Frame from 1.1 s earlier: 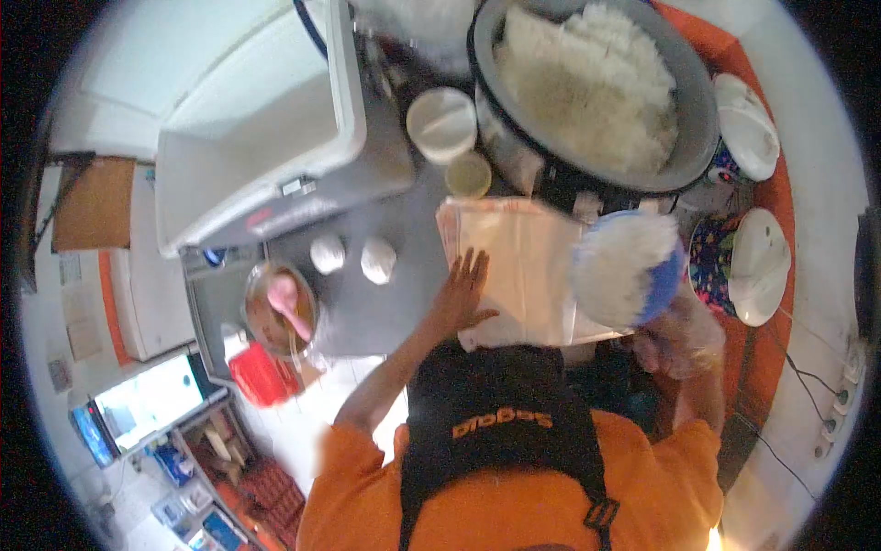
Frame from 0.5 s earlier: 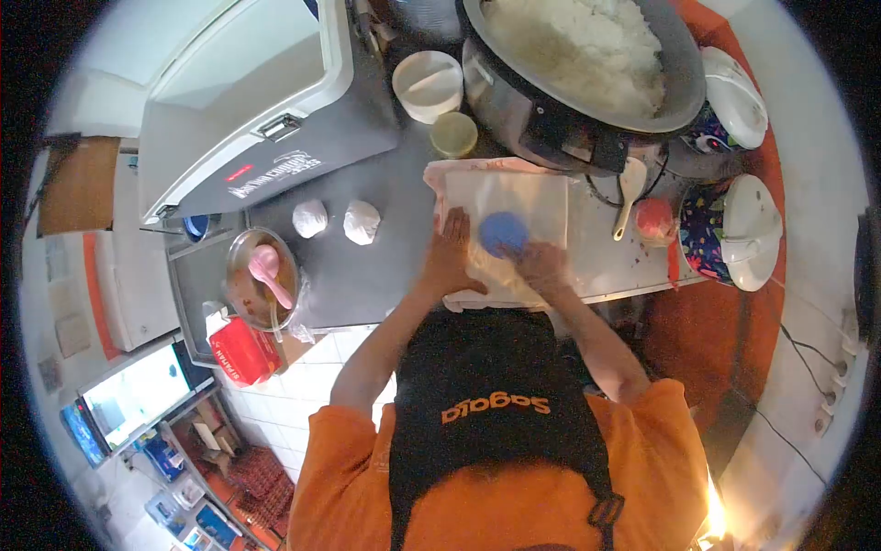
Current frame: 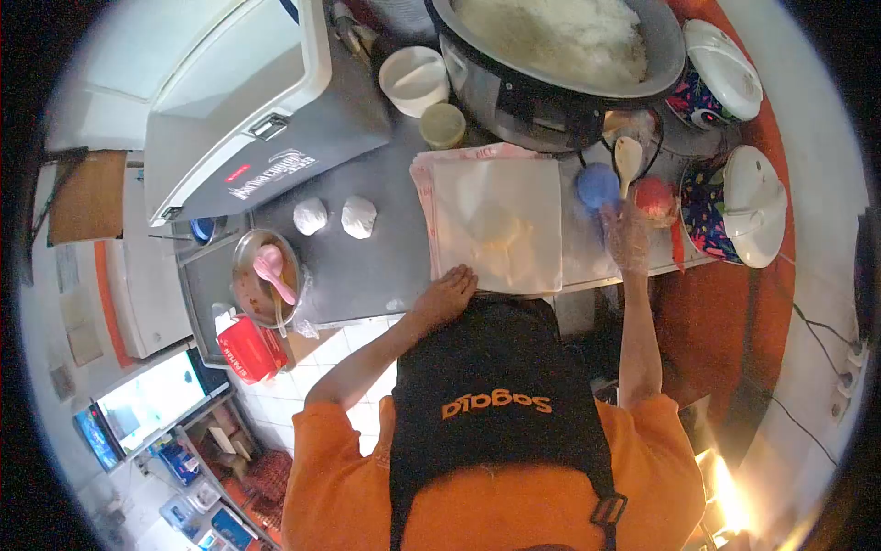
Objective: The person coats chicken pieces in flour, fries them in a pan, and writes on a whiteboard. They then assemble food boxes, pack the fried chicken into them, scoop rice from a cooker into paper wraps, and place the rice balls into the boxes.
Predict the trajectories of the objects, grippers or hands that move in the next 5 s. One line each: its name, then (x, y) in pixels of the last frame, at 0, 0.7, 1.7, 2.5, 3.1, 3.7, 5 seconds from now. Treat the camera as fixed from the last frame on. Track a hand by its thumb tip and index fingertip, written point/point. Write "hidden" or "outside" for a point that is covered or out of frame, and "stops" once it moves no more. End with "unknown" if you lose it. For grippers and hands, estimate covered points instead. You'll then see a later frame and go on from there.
paper wrap with rice portion: (498, 225) (498, 219) (502, 218) (497, 214) (503, 218) (502, 220) (367, 317)
left hand: (467, 294)/(471, 275) (478, 281)/(483, 261) (514, 245)/(511, 234) (450, 223)/(452, 206) (503, 233)/(511, 215) (476, 236)/(486, 226) (364, 318)/(382, 299)
right hand: (607, 203)/(622, 205) (551, 278)/(540, 260) (540, 234)/(545, 207) (533, 212)/(533, 210) (541, 233)/(549, 217) (545, 239)/(539, 235) (373, 324)/(358, 324)

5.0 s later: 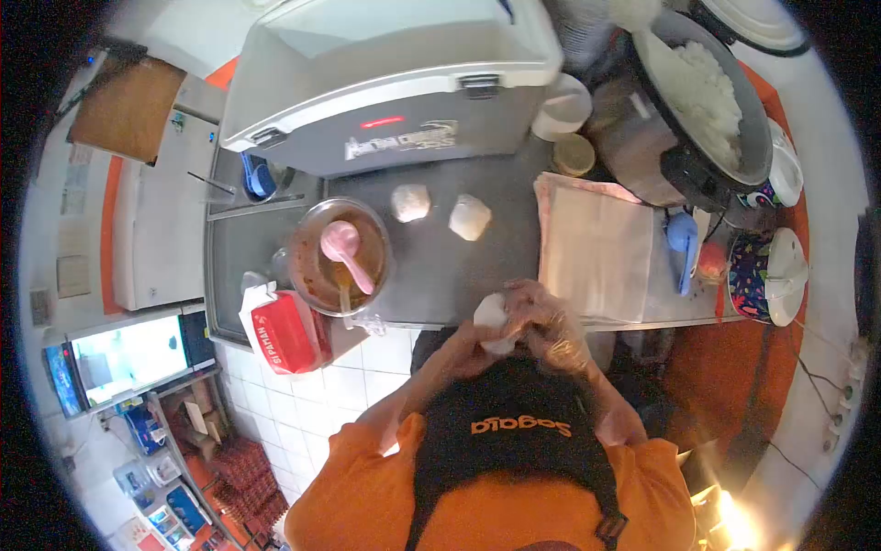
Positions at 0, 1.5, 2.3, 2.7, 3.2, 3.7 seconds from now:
paper wrap with rice portion: (496, 322) (343, 337) (573, 521) (565, 545) (595, 480) (577, 478)
paper-wrapped rice ball: (410, 202) (355, 291) (590, 454) (569, 502) (589, 471) hidden
paper-wrapped rice ball: (469, 218) (490, 301) (581, 527) (582, 535) stops
white paper food box: hidden (598, 508) (598, 508) (598, 508) (598, 500) (594, 527)
left hand: (500, 323)/(510, 307) (345, 310)/(363, 332) (591, 526)/(598, 513) outside/(583, 538) (599, 492)/(610, 475) (587, 483)/(594, 470)
right hand: (521, 329)/(511, 327) (475, 309)/(495, 279) (577, 525)/(586, 528) (553, 550)/outside (583, 495)/(611, 490) (579, 528)/(600, 530)

